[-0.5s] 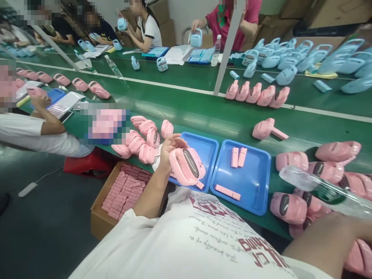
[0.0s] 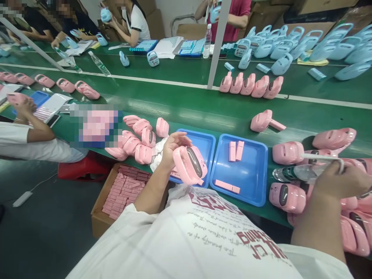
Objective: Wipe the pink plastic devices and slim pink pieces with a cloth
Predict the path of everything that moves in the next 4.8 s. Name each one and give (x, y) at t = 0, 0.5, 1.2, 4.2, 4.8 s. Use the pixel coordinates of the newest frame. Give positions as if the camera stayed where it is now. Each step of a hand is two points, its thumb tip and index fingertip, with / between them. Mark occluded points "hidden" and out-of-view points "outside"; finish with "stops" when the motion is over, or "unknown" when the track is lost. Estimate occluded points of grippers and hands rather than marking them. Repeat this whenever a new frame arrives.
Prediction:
white cloth: (325, 160) (221, 151) (203, 157) hidden (226, 159)
pink plastic device with handle: (189, 164) (199, 163) (204, 166) (205, 156) (216, 182)
left hand: (188, 156)/(185, 135) (200, 153)/(196, 137) (205, 148)/(201, 126) (201, 145)/(216, 151) (219, 172)/(222, 177)
right hand: (343, 154)/(336, 160) (232, 159)/(224, 153) (213, 179)/(208, 152) unknown

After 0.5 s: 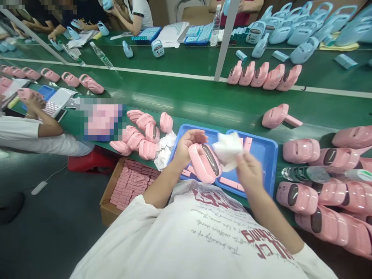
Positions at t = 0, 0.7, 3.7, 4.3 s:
white cloth: (228, 149) (209, 155) hidden (233, 158)
pink plastic device with handle: (205, 162) (210, 166) (211, 154) (222, 181)
left hand: (206, 151)/(201, 134) (211, 146)/(207, 122) (206, 142)/(222, 149) (225, 171)/(228, 175)
right hand: (239, 157)/(231, 151) (219, 179)/(214, 150) unknown

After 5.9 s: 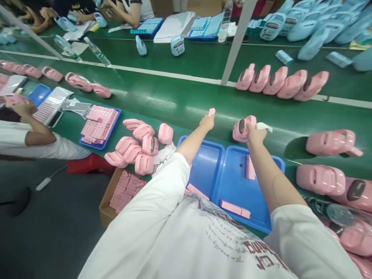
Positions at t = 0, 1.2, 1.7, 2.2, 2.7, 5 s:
white cloth: (263, 127) (235, 142) (217, 129) (202, 119) (225, 113) (209, 151)
pink plastic device with handle: (244, 129) (217, 114) (221, 115) (224, 116) (217, 115) (236, 128)
slim pink plastic piece: (211, 114) (204, 125) stops
slim pink plastic piece: hidden (193, 174) (188, 184) (180, 181) (184, 183) (207, 181)
left hand: (213, 123)/(214, 116) (196, 175)/(193, 169) (192, 183)/(190, 175) (183, 174)/(185, 170) (175, 172)/(190, 167) (207, 171)/(212, 179)
right hand: (247, 124)/(253, 125) (227, 137)/(227, 138) unknown

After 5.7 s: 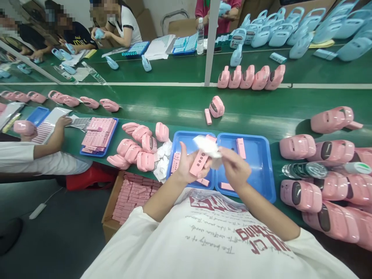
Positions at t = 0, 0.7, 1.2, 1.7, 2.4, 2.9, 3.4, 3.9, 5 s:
white cloth: (208, 148) (246, 177) (241, 155) (211, 152) (230, 139) (246, 146) (252, 148) (244, 162) (225, 170)
slim pink plastic piece: (202, 158) (242, 158) (247, 156) (251, 153) stops
slim pink plastic piece: hidden (187, 164) (189, 161) (209, 168) (209, 163) (183, 129) (183, 127) (182, 126) (222, 148)
left hand: (183, 141)/(211, 156) (197, 164)/(193, 160) (192, 161)/(193, 162) (208, 160)/(216, 169) (203, 154)/(215, 167) (185, 130)/(183, 130) (181, 126)/(181, 126) (186, 129)/(181, 126) (225, 158)/(223, 153)
right hand: (221, 157)/(219, 154) (239, 155)/(241, 157) (242, 147)/(246, 138) (223, 147)/(212, 148) (235, 147)/(233, 140) (250, 149)/(248, 146) (255, 147)/(255, 147) (245, 148)/(246, 151) (233, 156)/(223, 161)

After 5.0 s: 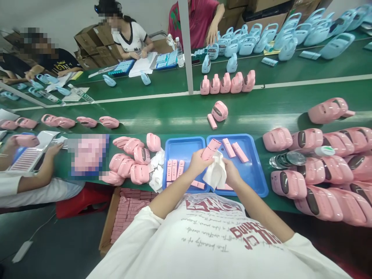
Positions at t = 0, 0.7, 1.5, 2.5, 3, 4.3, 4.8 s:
white cloth: (216, 171) (217, 169) (233, 165) (224, 170) hidden (229, 148) (235, 157)
slim pink plastic piece: (210, 150) (202, 145) (193, 152) (215, 157) (223, 146) stops
slim pink plastic piece: (181, 169) (181, 169) (181, 169) (181, 169) (180, 169) (196, 155) hidden
left hand: (214, 160)/(212, 155) (206, 156)/(204, 150) (200, 158)/(202, 154) (213, 150)/(219, 153) (194, 165)/(190, 159) (197, 159)/(194, 149) (176, 135)/(175, 134)
right hand: (220, 157)/(213, 163) (214, 158)/(203, 162) (235, 160)/(231, 157) (226, 165)/(221, 164) unknown

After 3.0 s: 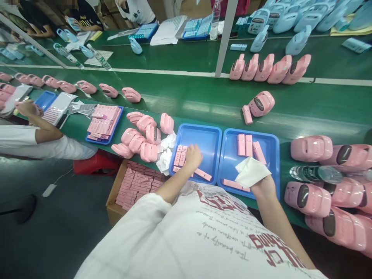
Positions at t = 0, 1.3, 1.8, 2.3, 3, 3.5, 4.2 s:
white cloth: hidden (255, 146) (255, 156) (250, 153) (249, 154) (259, 138) (259, 155)
slim pink plastic piece: (189, 155) (216, 145) hidden hidden (218, 128) (241, 153) (234, 148)
left hand: (204, 155)/(201, 147) (213, 150)/(211, 138) (191, 119)/(190, 118) unknown

